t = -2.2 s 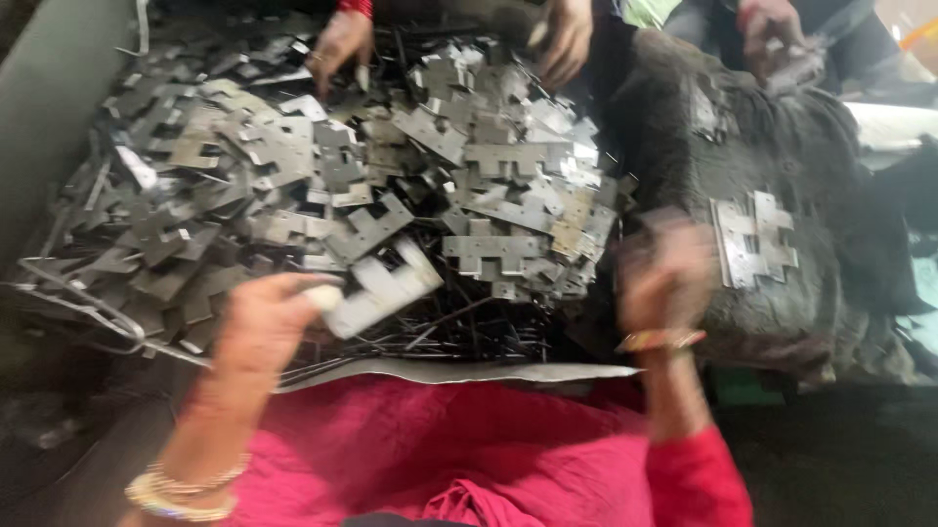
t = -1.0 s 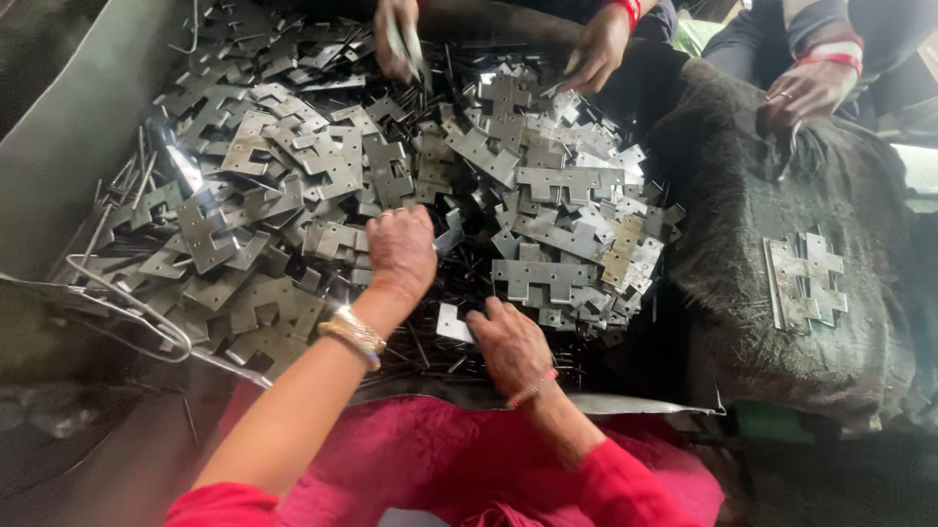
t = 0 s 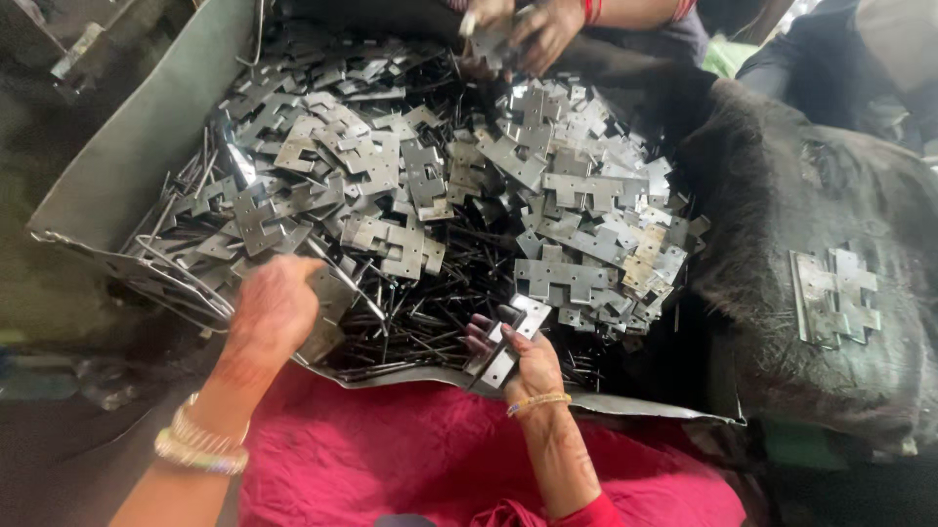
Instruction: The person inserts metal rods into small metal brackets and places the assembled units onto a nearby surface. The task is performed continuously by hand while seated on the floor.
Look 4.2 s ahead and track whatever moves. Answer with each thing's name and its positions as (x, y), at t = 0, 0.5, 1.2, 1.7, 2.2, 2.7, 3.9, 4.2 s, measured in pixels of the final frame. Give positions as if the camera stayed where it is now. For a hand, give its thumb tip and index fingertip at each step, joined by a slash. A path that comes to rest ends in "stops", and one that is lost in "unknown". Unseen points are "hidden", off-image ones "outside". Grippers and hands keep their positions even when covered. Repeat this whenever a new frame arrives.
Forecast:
notched metal hinge plate: (509, 341) (541, 354) (489, 352) (494, 327) (507, 408) (836, 283) stops
notched metal hinge plate: (566, 280) (533, 269) (499, 349) (498, 321) (507, 406) (840, 282) stops
thin metal rod: (498, 350) (526, 360) hidden hidden hidden hidden hidden hidden
notched metal hinge plate: (325, 310) (339, 294) (339, 294) (339, 294) (339, 294) hidden hidden hidden
notched metal hinge plate: hidden hidden (438, 295) (438, 295) (438, 295) (438, 295) (482, 310) (467, 309)
left hand: (307, 283)/(326, 275) (493, 260)/(483, 258) (469, 417)/(483, 398) (480, 399)/(486, 377) (478, 413)/(475, 401) (394, 260)/(390, 254) (422, 288)/(421, 294) (351, 283)/(353, 269)
right hand: (505, 322)/(498, 312) (541, 337)/(533, 326) (505, 336)/(483, 325) (494, 324)/(471, 322) (519, 418)/(519, 375) (818, 284)/(847, 281) (503, 326)/(502, 322) (488, 324)/(489, 321)

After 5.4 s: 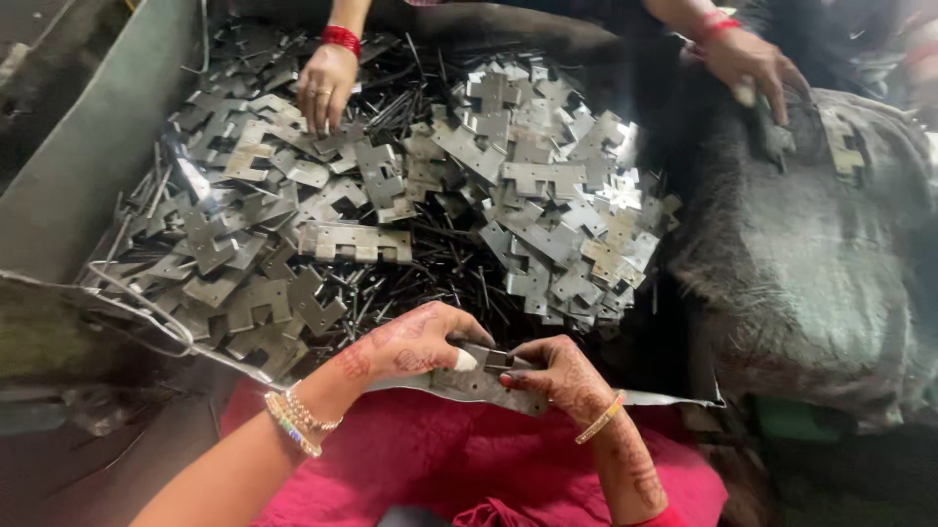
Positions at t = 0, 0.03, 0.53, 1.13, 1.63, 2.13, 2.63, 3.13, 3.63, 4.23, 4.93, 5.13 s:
notched metal hinge plate: (488, 384) (490, 383) (827, 255) (808, 267) (808, 267) (808, 267) hidden hidden hidden hidden hidden hidden
notched metal hinge plate: (490, 365) (492, 364) (837, 252) (817, 267) (817, 267) (817, 267) hidden hidden hidden hidden hidden hidden
notched metal hinge plate: (333, 201) (333, 201) (337, 196) (272, 230) (234, 199) (311, 231) (443, 251) (639, 285) (573, 365) (459, 359) (482, 400) (668, 286)
notched metal hinge plate: hidden hidden hidden (542, 176) (542, 176) (542, 176) (542, 176) (542, 176) (545, 185) (481, 340) (487, 393) (672, 279)
left hand: (465, 367)/(485, 346) (464, 354)/(483, 333) (353, 251)/(356, 232) (256, 207)/(255, 205) (264, 195)/(249, 205) (321, 233)/(315, 229) (359, 321)/(368, 310) (486, 240)/(494, 227) (521, 201)/(529, 198) (461, 329)/(469, 311) (466, 362)/(468, 353) (418, 248)/(408, 238)
right hand: (496, 387)/(499, 372) (503, 380)/(506, 366) (835, 253)/(866, 259) (438, 314)/(430, 302) (397, 309)/(380, 309) (411, 282)/(389, 274) (451, 246)/(456, 253) (629, 287)/(629, 280) (575, 334)/(557, 321) (517, 316)/(483, 305) (514, 405)/(519, 380) (663, 305)/(670, 308)

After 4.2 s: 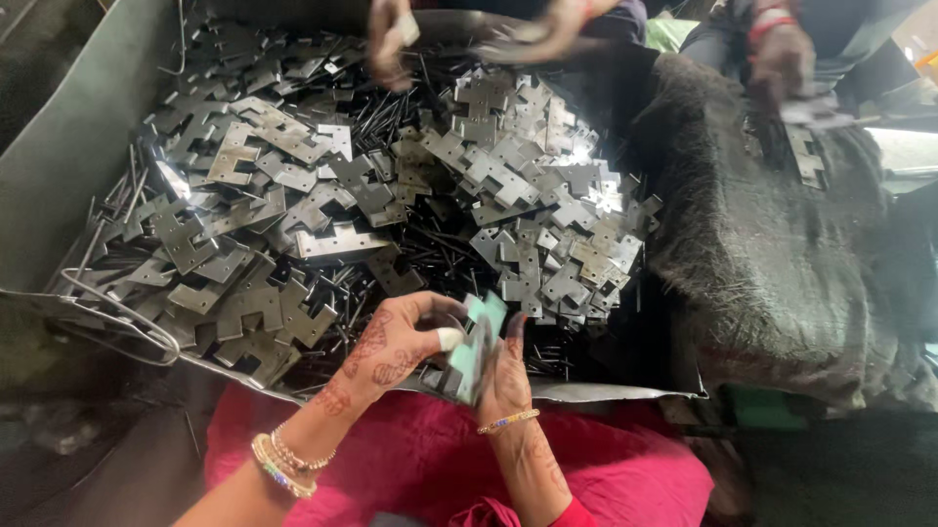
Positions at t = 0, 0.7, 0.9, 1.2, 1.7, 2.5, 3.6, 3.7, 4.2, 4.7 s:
notched metal hinge plate: (457, 366) (481, 407) (656, 290) (793, 240) (790, 261) (790, 261) hidden hidden hidden hidden
notched metal hinge plate: (475, 346) (484, 399) (659, 282) (800, 237) (795, 253) (795, 253) hidden hidden hidden hidden
notched metal hinge plate: (393, 271) (393, 271) (399, 280) (406, 289) (401, 304) (552, 280) (457, 354) (447, 353) (756, 257) (791, 244)
notched metal hinge plate: hidden hidden hidden hidden hidden (521, 218) (462, 351) (450, 349) (762, 255) (798, 244)
notched metal hinge plate: (342, 242) (342, 242) (342, 242) (342, 242) (342, 242) (342, 242) (342, 242) (342, 242) (354, 238) (480, 328)
left hand: (453, 335)/(460, 316) (457, 368)/(459, 359) (406, 254)/(396, 243) (401, 258)/(387, 244) (327, 312)/(332, 301) (492, 239)/(486, 224) (449, 373)/(448, 351) (432, 366)/(441, 348) (330, 244)/(330, 244) (440, 352)/(441, 330)
right hand: (506, 321)/(473, 310) (506, 409)/(510, 384) (647, 307)/(653, 310) (778, 244)/(844, 245) (434, 314)/(428, 305) (586, 276)/(574, 254) (470, 326)/(475, 309) (482, 329)/(513, 287) (744, 258)/(763, 251) (502, 318)/(479, 317)

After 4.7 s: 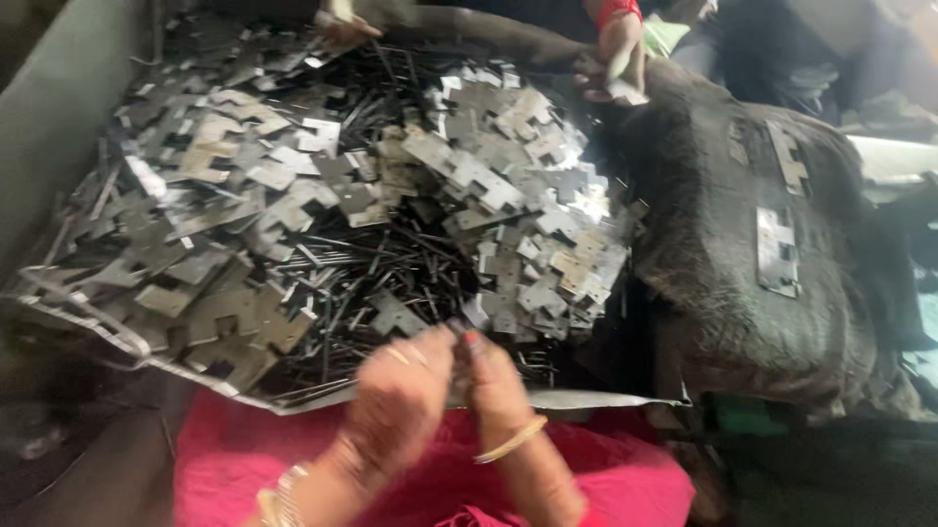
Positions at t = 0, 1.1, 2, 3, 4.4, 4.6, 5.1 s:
notched metal hinge plate: (463, 334) (624, 318) (430, 379) (763, 256) hidden hidden hidden
notched metal hinge plate: (397, 315) (397, 315) hidden hidden (395, 284) (467, 272) (452, 393)
notched metal hinge plate: hidden hidden hidden hidden hidden (492, 177) (433, 384)
left hand: (422, 359)/(423, 336) (389, 303)/(397, 285) (442, 306)/(449, 277) (296, 309)/(314, 293) (408, 206)/(407, 199) (460, 175)/(452, 176) (409, 294)/(414, 281)
right hand: (485, 322)/(462, 321) (636, 294)/(626, 290) (454, 321)/(419, 326) (750, 268)/(780, 268) (406, 282)/(403, 272) (408, 298)/(396, 281) (463, 334)/(438, 330)

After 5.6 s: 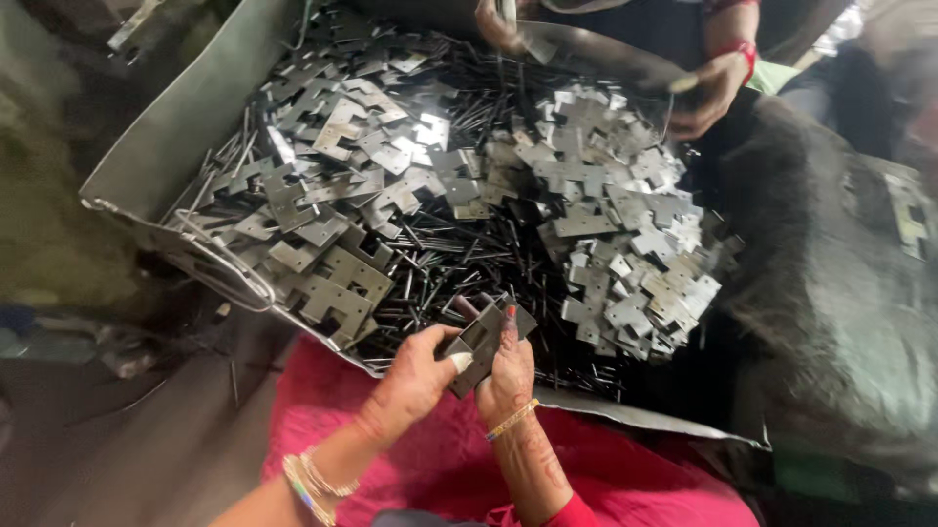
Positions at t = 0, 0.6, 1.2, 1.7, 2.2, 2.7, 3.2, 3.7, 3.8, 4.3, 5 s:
notched metal hinge plate: (484, 344) (783, 304) outside outside outside outside hidden hidden hidden hidden hidden
notched metal hinge plate: (488, 344) (787, 302) outside outside outside outside hidden hidden hidden hidden hidden
notched metal hinge plate: hidden (339, 262) (472, 360) (455, 250) (622, 381) (503, 372) (463, 359) (870, 329) (872, 318) (860, 306) (860, 306)
notched metal hinge plate: hidden hidden hidden (553, 222) (578, 218) (509, 357) (463, 355) (877, 328) (877, 316) (867, 307) (867, 307)
notched metal hinge plate: hidden hidden hidden hidden hidden hidden hidden (345, 326) (351, 320) (466, 321) (473, 249)
left hand: (471, 356)/(470, 336) (364, 310)/(334, 275) (450, 340)/(460, 324) (332, 264)/(336, 243) (543, 199)/(537, 210) (529, 322)/(555, 280) (425, 356)/(427, 341) (308, 331)/(341, 299) (310, 328)/(347, 297) (409, 336)/(395, 312) (390, 313)/(388, 295)
right hand: (514, 316)/(484, 302) (758, 337)/(754, 330) (472, 376)/(465, 353) (462, 256)/(462, 251) (623, 353)/(602, 338) (555, 323)/(491, 307) (483, 361)/(480, 337) (903, 335)/(936, 342) (898, 311)/(928, 312) (478, 358)/(451, 342) (474, 258)/(474, 253)

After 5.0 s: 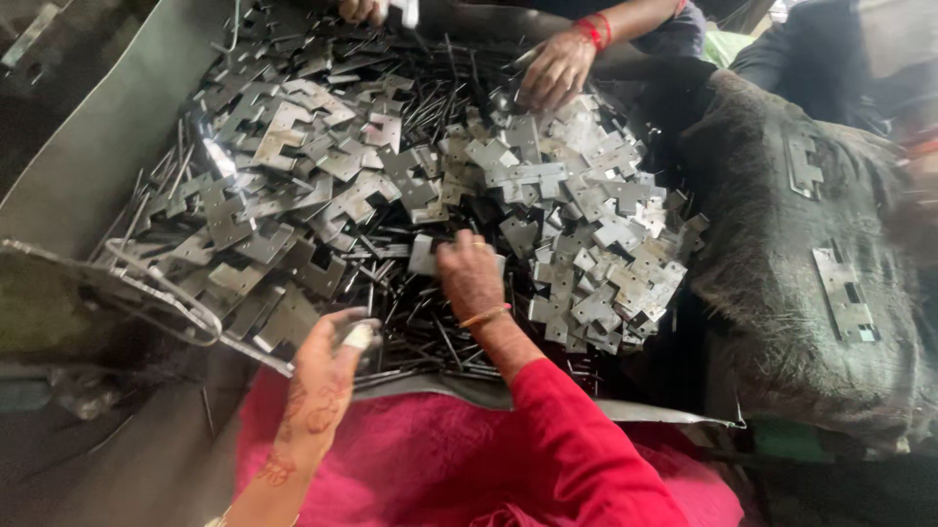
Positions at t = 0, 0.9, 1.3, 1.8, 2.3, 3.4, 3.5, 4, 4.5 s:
notched metal hinge plate: (447, 259) (527, 353) (478, 376) (591, 320) (868, 297) hidden hidden hidden hidden
notched metal hinge plate: hidden (490, 258) (482, 371) (596, 318) (877, 291) hidden hidden hidden hidden
notched metal hinge plate: hidden hidden hidden hidden (432, 273) (477, 248) (465, 286) (581, 352) (470, 382)
notched metal hinge plate: hidden hidden hidden hidden hidden hidden hidden (498, 157) (484, 370)
left hand: (365, 331)/(363, 311) (474, 270)/(470, 248) (460, 379)/(452, 360) (333, 274)/(338, 250) (430, 272)/(419, 264) (307, 307)/(315, 289) (327, 303)/(336, 280) (495, 180)/(514, 156) (501, 339)/(509, 328)
right hand: (452, 264)/(451, 259) (529, 324)/(506, 316) (478, 341)/(466, 326) (614, 339)/(614, 341) (631, 308)/(631, 277) (494, 255)/(493, 254) (479, 278)/(490, 280) (605, 321)/(586, 311) (539, 325)/(475, 315)

